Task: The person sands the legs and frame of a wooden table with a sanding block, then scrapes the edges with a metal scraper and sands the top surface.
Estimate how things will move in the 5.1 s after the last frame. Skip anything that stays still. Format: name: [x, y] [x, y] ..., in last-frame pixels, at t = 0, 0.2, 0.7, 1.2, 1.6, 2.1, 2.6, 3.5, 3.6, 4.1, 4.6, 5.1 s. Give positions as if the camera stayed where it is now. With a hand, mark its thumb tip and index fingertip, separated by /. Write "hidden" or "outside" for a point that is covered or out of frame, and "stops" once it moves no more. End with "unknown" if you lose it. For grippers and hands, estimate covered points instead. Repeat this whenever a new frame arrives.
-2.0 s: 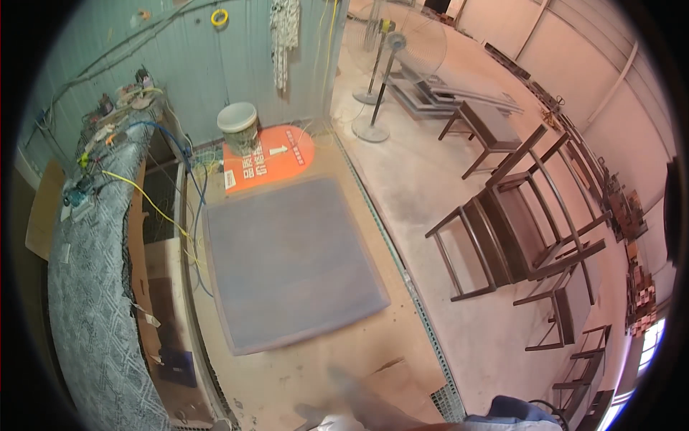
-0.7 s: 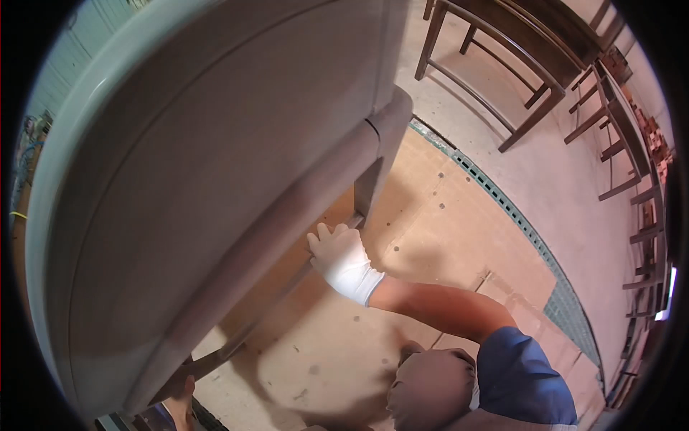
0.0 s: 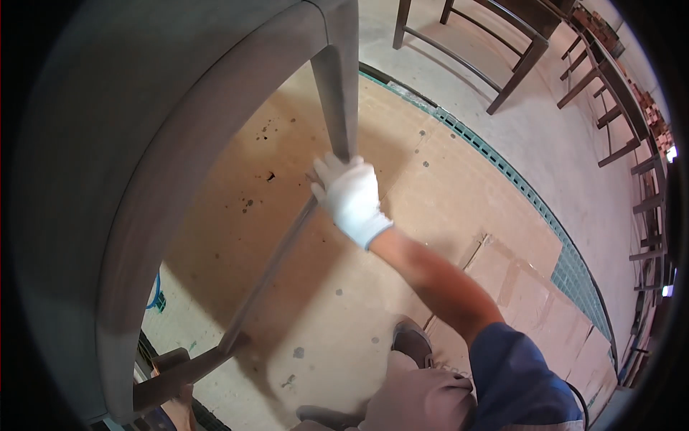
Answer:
pink sanding sponge: [315, 175] [317, 177] [316, 180] [302, 225] [317, 199] [320, 183] [287, 254] [287, 233] [293, 220] [242, 285] [235, 311] [235, 334]
gray and orange sanding block: [170, 362] [190, 364] [195, 351] [196, 352] [198, 349] [193, 352] [200, 348] [222, 379] [233, 394] [272, 403] stops
left hand: [188, 384]/[167, 365] [199, 391]/[179, 370] [210, 381]/[191, 362] [207, 380]/[190, 359] [204, 376]/[190, 356] [203, 377]/[186, 354] [208, 378]/[194, 353] [216, 385]/[211, 377] [227, 397]/[221, 387] [257, 419]/[238, 409] [170, 376]/[158, 368] [163, 375]/[157, 375]
right hand: [311, 196]/[317, 186] [324, 200]/[322, 185] [329, 201]/[326, 179] [322, 221]/[306, 200] [318, 228]/[319, 194] [312, 209]/[335, 179] [290, 268]/[290, 232] [294, 233]/[294, 220] [299, 215]/[304, 209] [245, 296]/[244, 293] [235, 324]/[223, 316] [243, 335]/[218, 327]

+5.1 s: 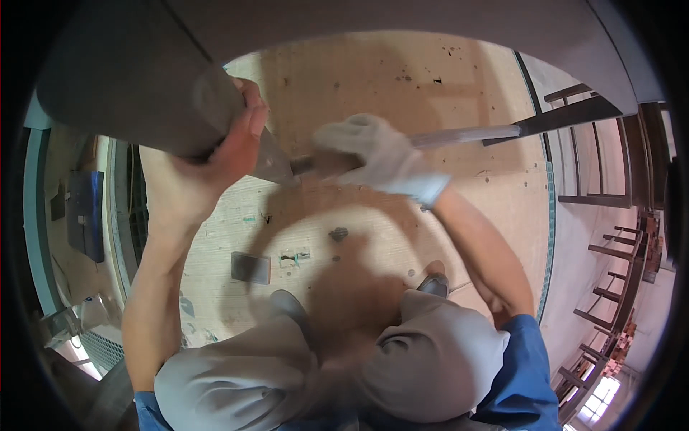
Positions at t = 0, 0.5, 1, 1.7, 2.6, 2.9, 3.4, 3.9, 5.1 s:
pink sanding sponge: [335, 163] [307, 165] [307, 154] [322, 209] [318, 170] [309, 178] [460, 153] [467, 142] [497, 130]
left hand: [245, 118]/[245, 108] [233, 96]/[242, 85] [238, 100]/[243, 99] [236, 102]/[238, 112] [197, 105]/[211, 88] [192, 115]/[207, 92] [185, 122]/[196, 97] [188, 117]/[197, 88] [132, 136]/[145, 105]
right hand: [341, 170]/[323, 140] [320, 178]/[298, 150] [319, 165]/[294, 137] [332, 203]/[310, 166] [331, 172]/[317, 164] [314, 173]/[317, 170] [440, 151]/[438, 141] [449, 143]/[442, 126] [485, 144]/[501, 127]

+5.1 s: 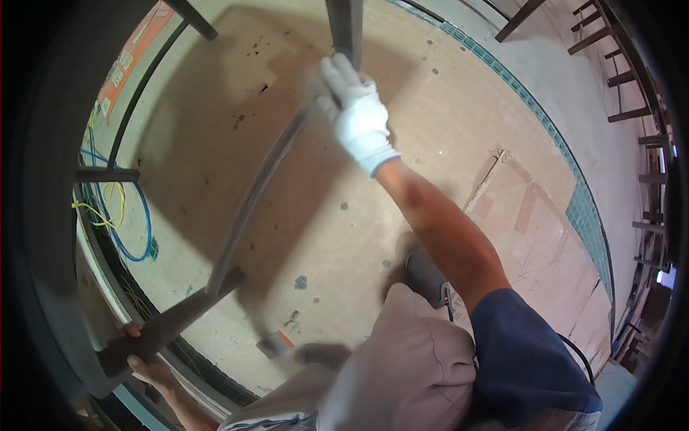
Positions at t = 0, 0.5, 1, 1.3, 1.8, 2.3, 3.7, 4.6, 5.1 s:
pink sanding sponge: [319, 86] [315, 121] [375, 113] [396, 128] [398, 134] stops
gray and orange sanding block: [276, 345] [276, 345] [276, 345] [276, 345] [293, 322] [242, 286] [250, 260] [218, 256] [194, 269]
left hand: [131, 356]/[127, 330] [179, 338]/[167, 324] [199, 331]/[185, 319] [271, 350]/[238, 318] [296, 332]/[270, 308] [223, 347]/[207, 333] [124, 380]/[109, 314] [123, 380]/[107, 321] [117, 390]/[101, 330]
right hand: [322, 112]/[312, 84] [332, 126]/[313, 107] [380, 134]/[372, 104] [396, 160]/[388, 134] [314, 322]/[280, 284] [241, 294]/[224, 267] [248, 266]/[223, 247] [217, 269]/[222, 262] [210, 269]/[210, 263]

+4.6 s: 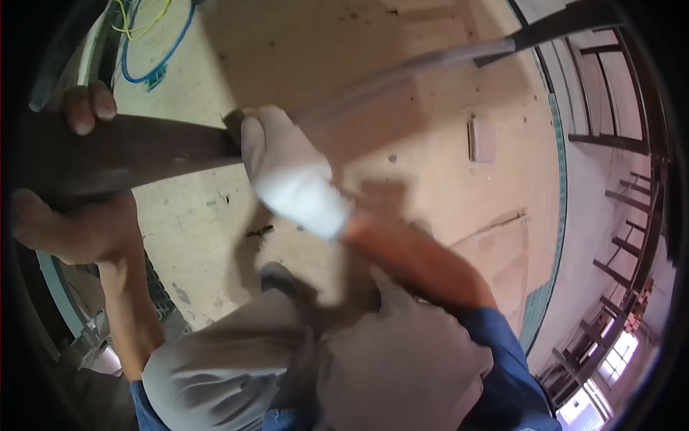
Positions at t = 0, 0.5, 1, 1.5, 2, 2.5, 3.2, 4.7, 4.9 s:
gray and orange sanding block: [238, 129] [206, 125] [256, 132] [291, 182] [265, 164] [242, 149] [238, 144] [392, 71] [376, 79]
right hand: [248, 140]/[253, 137] [249, 133]/[251, 127] [268, 126]/[259, 120] [306, 190]/[270, 168] [322, 179]/[301, 164] [272, 158]/[255, 146] [278, 138]/[277, 131] [384, 89]/[396, 77] [395, 88]/[397, 79]

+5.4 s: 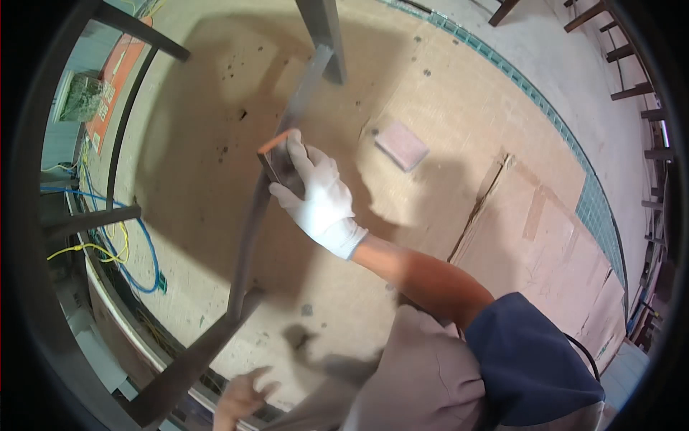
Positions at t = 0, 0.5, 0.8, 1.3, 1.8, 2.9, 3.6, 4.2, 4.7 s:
gray and orange sanding block: [281, 161] [322, 76] [332, 77] [306, 56] [376, 81] [245, 174] [289, 77] [295, 76] [251, 182]
left hand: [270, 383]/[262, 365] [282, 202]/[264, 203] [277, 209]/[260, 219] [273, 208]/[255, 218] [276, 205]/[259, 216] [260, 164]/[231, 130] [308, 81]/[289, 79] [313, 93]/[298, 82] [243, 170]/[239, 179]
right hand: [292, 161]/[297, 118] [337, 98]/[323, 73] [351, 101]/[336, 75] [312, 82]/[300, 60] [374, 104]/[380, 89] [270, 171]/[274, 161] [330, 177]/[320, 151] stops

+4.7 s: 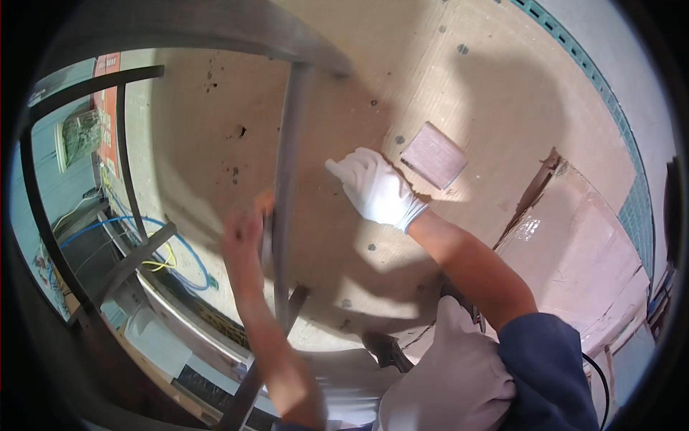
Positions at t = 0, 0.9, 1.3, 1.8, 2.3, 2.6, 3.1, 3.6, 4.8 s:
gray and orange sanding block: [264, 221] [277, 105] [279, 148] [281, 310] [308, 323] [304, 112] [292, 159] [281, 150] [286, 100]
left hand: [252, 214]/[251, 218] [295, 122]/[273, 128] [305, 151]/[279, 140] [298, 307]/[280, 302] [292, 311]/[277, 308] [294, 339]/[274, 328] [289, 335]/[269, 326] [281, 326]/[260, 313] [301, 239]/[291, 248]
right hand: [348, 184]/[332, 160] [343, 187]/[328, 164] [348, 185]/[333, 163] [323, 297]/[298, 271] [307, 326]/[270, 307] [306, 137]/[287, 118] [295, 184]/[295, 168] [286, 175]/[274, 155] [308, 96]/[257, 66]

